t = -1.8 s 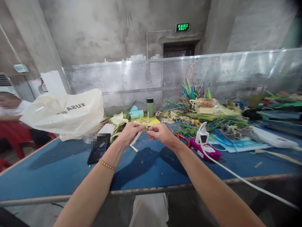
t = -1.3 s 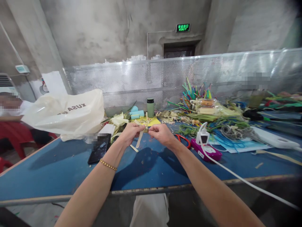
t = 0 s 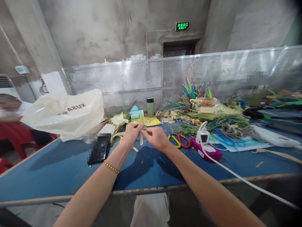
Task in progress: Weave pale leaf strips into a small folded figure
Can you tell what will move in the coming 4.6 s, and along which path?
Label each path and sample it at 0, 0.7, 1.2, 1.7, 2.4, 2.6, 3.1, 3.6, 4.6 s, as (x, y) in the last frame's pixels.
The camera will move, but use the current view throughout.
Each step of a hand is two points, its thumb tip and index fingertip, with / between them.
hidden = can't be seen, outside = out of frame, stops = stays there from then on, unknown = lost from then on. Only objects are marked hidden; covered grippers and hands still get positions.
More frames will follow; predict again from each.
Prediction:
pale woven leaf strips: (142, 131) (141, 130) (149, 129) (149, 133) (148, 140) (150, 138) (148, 132) (148, 131) (145, 130)
left hand: (146, 124)/(140, 131) (144, 122)/(138, 129) (152, 128)/(144, 134) (152, 132)/(144, 136) (153, 144)/(151, 144) (153, 138)/(151, 140) (151, 134)/(149, 136) (151, 133)/(146, 136) (146, 125)/(142, 130)
right hand: (143, 132)/(148, 140) (144, 133)/(147, 140) (151, 126)/(153, 131) (152, 122)/(153, 126) (146, 130)/(145, 132) (152, 121)/(152, 123) (150, 129)/(153, 136) (150, 128)/(153, 132) (149, 134)/(149, 134)

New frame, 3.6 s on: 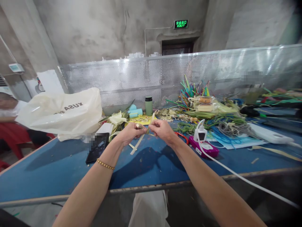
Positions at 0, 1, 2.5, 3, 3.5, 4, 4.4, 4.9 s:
left hand: (149, 131)/(144, 135) (145, 123)/(140, 129) (146, 122)/(144, 127) (148, 126)/(141, 130) (146, 124)/(140, 129) (146, 123)/(138, 129) (147, 125)/(142, 129) (150, 127)/(145, 132)
right hand: (149, 126)/(151, 130) (147, 132)/(148, 132) (146, 125)/(150, 127) (147, 126)/(149, 127) (148, 129)/(150, 130) (146, 128)/(150, 130) (146, 125)/(150, 129) (150, 123)/(152, 128)

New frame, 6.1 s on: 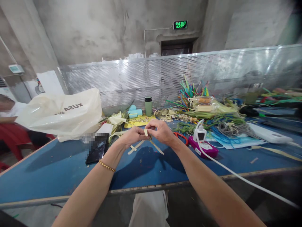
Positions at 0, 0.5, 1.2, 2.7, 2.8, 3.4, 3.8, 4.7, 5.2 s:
pale woven leaf strips: (147, 134) (148, 135) (146, 130) (144, 129) stops
left hand: (151, 139)/(149, 141) (151, 136)/(150, 137) (149, 132)/(141, 137) (148, 128)/(144, 131) (148, 129)/(144, 132) (146, 127)/(140, 130) (146, 125)/(139, 129) (146, 124)/(141, 128) (147, 124)/(142, 128)
right hand: (148, 130)/(147, 132) (150, 121)/(150, 123) (147, 128)/(150, 133) (146, 131)/(148, 134) (146, 132)/(148, 133) (146, 129)/(148, 132) (145, 127)/(148, 130) (144, 128)/(148, 135) (146, 130)/(148, 134)

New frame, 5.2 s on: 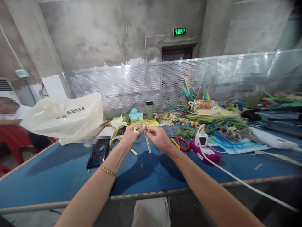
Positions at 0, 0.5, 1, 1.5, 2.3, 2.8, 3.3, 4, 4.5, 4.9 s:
pale woven leaf strips: (145, 131) (145, 132) (143, 132) (149, 133) (148, 134) (146, 134) (147, 132) (147, 131) (147, 132) (144, 139)
left hand: (148, 128)/(144, 132) (147, 127)/(142, 133) (146, 128)/(144, 132) (151, 134)/(147, 139) (154, 138)/(148, 140) (150, 132)/(144, 137) (150, 133)/(146, 135) (150, 132)/(145, 133) (150, 134)/(147, 135) (151, 143)/(149, 143)
right hand: (147, 134)/(149, 138) (147, 135)/(149, 138) (147, 133)/(148, 138) (148, 131)/(152, 134) (149, 132)/(152, 134) (150, 135)/(151, 137) (151, 134)/(151, 135) (150, 132)/(151, 134) (150, 130)/(150, 131) (146, 138)/(146, 138)

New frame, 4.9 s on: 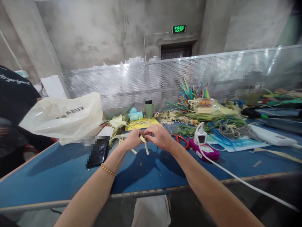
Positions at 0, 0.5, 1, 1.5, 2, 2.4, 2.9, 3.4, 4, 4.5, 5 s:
pale woven leaf strips: (143, 137) (149, 132) (148, 133) (146, 133) (145, 129) (146, 130) (146, 131) (144, 130) stops
left hand: (150, 142)/(148, 142) (150, 133)/(148, 138) (153, 138)/(149, 139) (150, 132)/(144, 136) (147, 128)/(145, 132) (148, 131)/(145, 133) (147, 131)/(145, 133) (147, 129)/(144, 129) (147, 129)/(145, 129) (145, 128)/(143, 130) (145, 127)/(142, 130)
right hand: (145, 136)/(145, 137) (148, 131)/(149, 132) (149, 132)/(149, 133) (151, 124)/(151, 126) (148, 131)/(150, 136) (149, 132)/(151, 135) (148, 132)/(150, 135) (151, 123)/(152, 127) (145, 132)/(147, 136) stops

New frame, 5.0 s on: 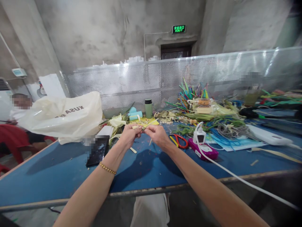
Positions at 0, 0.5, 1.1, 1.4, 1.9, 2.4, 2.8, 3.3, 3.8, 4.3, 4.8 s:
pale woven leaf strips: (143, 129) (142, 129) (147, 130) (148, 132) (149, 132) (145, 132) (146, 130) stops
left hand: (145, 127)/(142, 130) (146, 126)/(144, 126) (150, 131)/(147, 135) (153, 133)/(148, 135) (153, 134)/(150, 134) (149, 132)/(146, 132) (148, 131)/(146, 131) (149, 131)/(145, 133) (148, 130)/(145, 130) (149, 131)/(145, 131) (147, 129)/(144, 128)
right hand: (145, 130)/(146, 135) (145, 128)/(148, 135) (147, 127)/(149, 130) (148, 126)/(151, 129) (148, 125)/(150, 128) (148, 133)/(149, 135) (149, 133)/(150, 134) (149, 133)/(150, 135) (149, 130)/(151, 135) (149, 131)/(151, 135) (149, 128)/(150, 132)

